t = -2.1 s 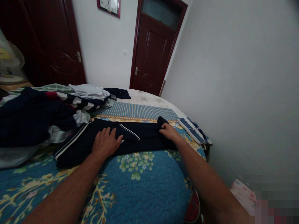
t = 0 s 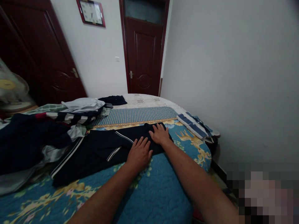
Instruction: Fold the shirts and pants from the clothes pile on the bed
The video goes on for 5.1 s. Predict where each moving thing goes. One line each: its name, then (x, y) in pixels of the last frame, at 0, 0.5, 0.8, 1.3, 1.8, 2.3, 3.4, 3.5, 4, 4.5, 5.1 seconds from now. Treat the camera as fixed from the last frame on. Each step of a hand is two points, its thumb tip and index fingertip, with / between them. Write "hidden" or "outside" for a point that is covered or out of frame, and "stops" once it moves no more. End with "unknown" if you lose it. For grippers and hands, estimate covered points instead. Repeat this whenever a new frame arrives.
navy polo shirt with white trim: (113, 149) (113, 148) (113, 148) (113, 148) (113, 147) (113, 147) (119, 147) (120, 148) (118, 148) (102, 151) (105, 151)
left hand: (152, 151)/(151, 143) (150, 152)/(154, 153) (151, 153)/(152, 153) (152, 145)/(153, 145) (155, 140)/(153, 131) (155, 140)/(152, 130) (116, 140)/(118, 140) (116, 140)/(118, 140) (114, 139)/(118, 137) (114, 136)/(118, 138) (115, 143)/(117, 130)
right hand: (150, 131)/(153, 126) (142, 128)/(141, 124) (147, 123)/(147, 120) (157, 131)/(159, 126) (157, 130)/(159, 125) (158, 135)/(163, 128) (168, 134)/(168, 136) (166, 135)/(168, 137) (156, 127)/(159, 128) (121, 139)/(122, 142) (132, 133)/(131, 128)

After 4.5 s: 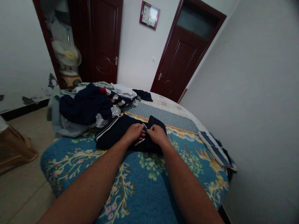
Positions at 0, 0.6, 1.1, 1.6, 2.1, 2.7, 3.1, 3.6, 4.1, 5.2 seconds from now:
navy polo shirt with white trim: (132, 134) (134, 135) (131, 134) (131, 135) (131, 134) (132, 134) (133, 133) (134, 134) (132, 135) (158, 138)
left hand: (144, 125)/(146, 129) (143, 132)/(147, 122) (140, 132)/(144, 128) (145, 139)/(148, 130) (146, 140)/(147, 129) (144, 142)/(146, 129) (147, 134)/(153, 128) (142, 132)/(140, 128) (139, 131)/(140, 130) (162, 155)/(170, 153)
right hand: (149, 131)/(150, 133) (161, 130)/(159, 125) (148, 136)/(150, 128) (151, 131)/(154, 127) (154, 125)/(157, 124) (153, 142)/(159, 133) (154, 146)/(159, 136) (166, 138)/(167, 133) (157, 133)/(156, 132) (169, 134)/(167, 128)

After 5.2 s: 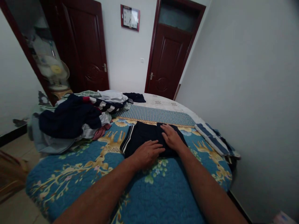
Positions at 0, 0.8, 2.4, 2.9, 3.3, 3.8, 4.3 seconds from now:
navy polo shirt with white trim: (152, 139) (153, 139) (157, 141) (149, 140) (137, 142) (140, 140) (140, 136)
left hand: (157, 156)/(165, 152) (156, 157)/(162, 158) unknown
right hand: (163, 133)/(160, 127) (157, 125)/(157, 125) (178, 137)/(177, 138) (161, 123)/(163, 123) (136, 131)/(134, 134) (145, 149)/(145, 137) (140, 143)/(140, 142)

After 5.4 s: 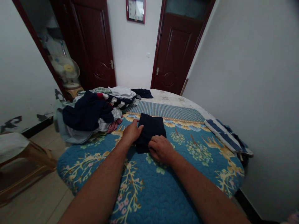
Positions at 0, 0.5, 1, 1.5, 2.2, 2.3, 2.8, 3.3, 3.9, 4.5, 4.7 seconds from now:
left hand: (142, 126)/(139, 121) (152, 136)/(150, 126) (150, 141)/(144, 127) (161, 147)/(160, 145) (158, 137)/(156, 139) (155, 136)/(153, 127) (154, 142)/(146, 128) (155, 144)/(147, 128) (160, 148)/(163, 138) (155, 141)/(159, 134) (155, 136)/(156, 130)
right hand: (150, 149)/(150, 149) (157, 136)/(157, 126) (169, 131)/(167, 127) (166, 132)/(164, 128) (168, 127)/(166, 122) (163, 127)/(162, 120) (151, 130)/(155, 123) unknown

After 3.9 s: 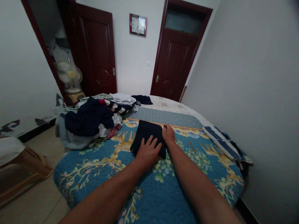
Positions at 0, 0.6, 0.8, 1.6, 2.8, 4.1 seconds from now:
navy polo shirt with white trim: (149, 138) (148, 136) (151, 134) (164, 137) (164, 140) (164, 140)
left hand: (159, 155)/(162, 145) (155, 147)/(159, 141) (155, 143)/(155, 137) (143, 135)/(143, 131) (148, 131)/(146, 134) (151, 147)/(148, 149)

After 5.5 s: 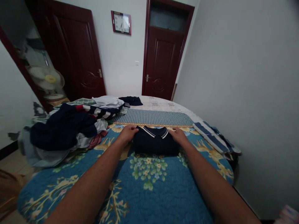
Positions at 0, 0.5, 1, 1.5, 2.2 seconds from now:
left hand: (141, 130)/(137, 133) (138, 130)/(137, 131) (148, 128)/(148, 124) (152, 137)/(148, 130) (145, 137)/(139, 131)
right hand: (169, 130)/(170, 130) (171, 131)/(170, 131) (166, 132)/(166, 126) (158, 137)/(161, 130) (162, 138)/(167, 132)

